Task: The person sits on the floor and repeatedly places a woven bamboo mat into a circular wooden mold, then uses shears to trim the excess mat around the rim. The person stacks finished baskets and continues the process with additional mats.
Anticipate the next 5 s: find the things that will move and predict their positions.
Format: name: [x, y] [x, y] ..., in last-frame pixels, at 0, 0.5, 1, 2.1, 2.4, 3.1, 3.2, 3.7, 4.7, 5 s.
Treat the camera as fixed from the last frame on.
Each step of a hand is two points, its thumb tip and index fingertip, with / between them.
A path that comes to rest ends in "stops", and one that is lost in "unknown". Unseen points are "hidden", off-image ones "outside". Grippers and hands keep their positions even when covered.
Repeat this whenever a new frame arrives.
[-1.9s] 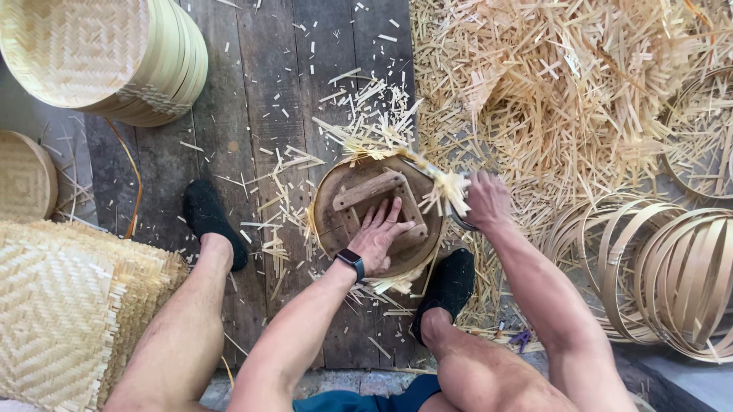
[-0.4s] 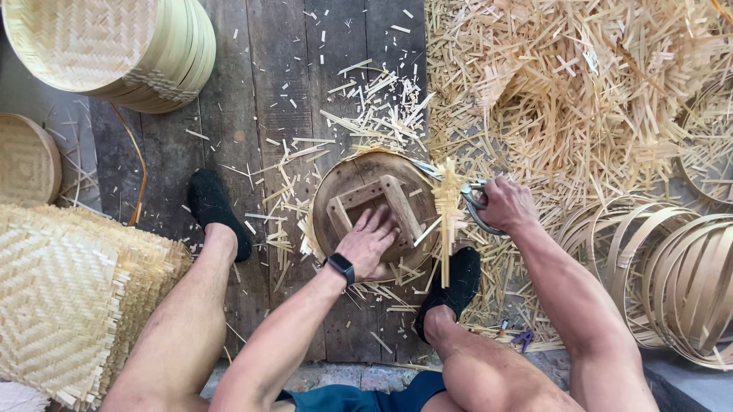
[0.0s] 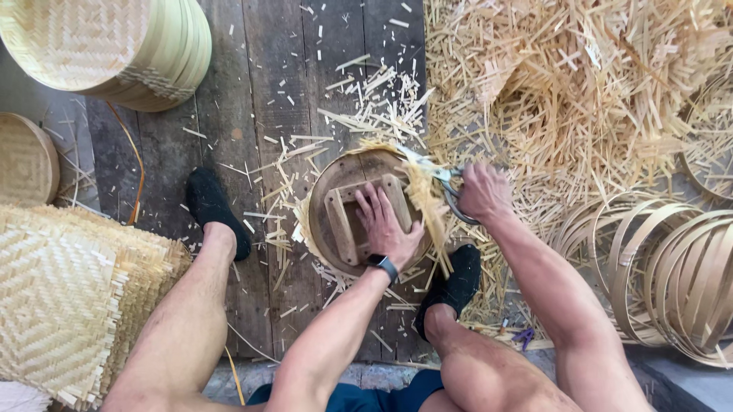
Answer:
metal shears: [442, 176] [448, 180] [451, 183] [444, 183] [446, 185] [427, 177] [435, 181] [445, 181] [509, 175] [509, 175]
woven bamboo offcut: [424, 192] [424, 192] [424, 192] [424, 192] [424, 192] [424, 192] [424, 192] [424, 192] [394, 295] [464, 269]
left hand: [416, 225]/[377, 185] [404, 242]/[383, 191] [387, 255]/[389, 201] [399, 245]/[378, 197] [390, 256]/[384, 204] [368, 268]/[392, 221] [364, 267]/[390, 224] [362, 260]/[386, 235] [364, 294]/[373, 280] [396, 252]/[403, 248]
right hand: [463, 188]/[474, 174] [467, 185]/[473, 178] [459, 188]/[472, 177] [453, 189]/[468, 177] [460, 191]/[474, 183] [441, 190]/[460, 171] [447, 190]/[463, 176] [451, 201]/[475, 176] [456, 208]/[470, 194] [418, 219]/[424, 216]

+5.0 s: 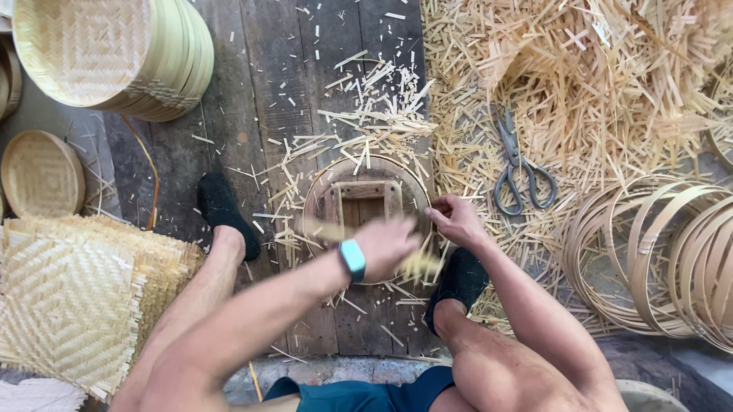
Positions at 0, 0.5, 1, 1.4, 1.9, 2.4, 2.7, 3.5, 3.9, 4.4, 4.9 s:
round wooden mold: [366, 213] [366, 213] [366, 213] [369, 222] [381, 200] [371, 191] [427, 205] [436, 195] [404, 189] [369, 183] [369, 183]
round woven bamboo basket: [368, 217] [371, 222] [372, 222] [373, 221] [384, 199] [372, 187] [421, 180] [350, 175] [373, 184] [309, 67] [95, 24]
left hand: [404, 246]/[411, 242] [385, 158]/[382, 156] [374, 151]/[364, 146] [318, 196]/[315, 196] [363, 263]/[358, 258] [355, 239]/[335, 230] [380, 240]/[370, 199] [259, 155]/[278, 160] [420, 216]/[401, 179] [289, 161]/[296, 147] [149, 79]/[148, 56]
right hand: [427, 212]/[434, 208] [428, 213]/[431, 213] [430, 215]/[436, 218] [432, 233]/[437, 226] [440, 232]/[446, 232] [418, 198]/[421, 183] [480, 177]/[437, 173] [471, 201]/[437, 200] [460, 242]/[460, 234] [463, 242]/[464, 236] [466, 240]/[467, 234]

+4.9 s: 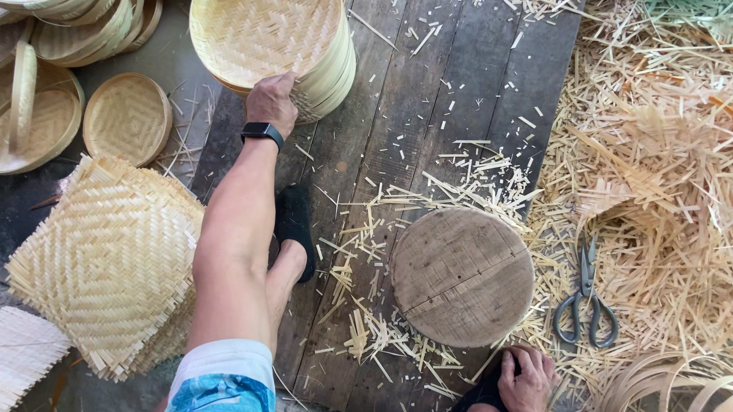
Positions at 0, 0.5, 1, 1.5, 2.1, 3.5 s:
square woven bamboo mat: [103, 263] [103, 263] [92, 261] [69, 270] [449, 286] [447, 281]
left hand: [285, 92]/[294, 73] [277, 112]/[265, 79] [180, 308]/[136, 268] [128, 278]/[129, 276] [426, 364]/[436, 347] [382, 270]/[373, 269]
right hand: [505, 354]/[507, 348] [512, 350]/[516, 344] [475, 327]/[466, 333] [484, 329]/[473, 324] [514, 315]/[500, 305] [433, 320]/[445, 284]

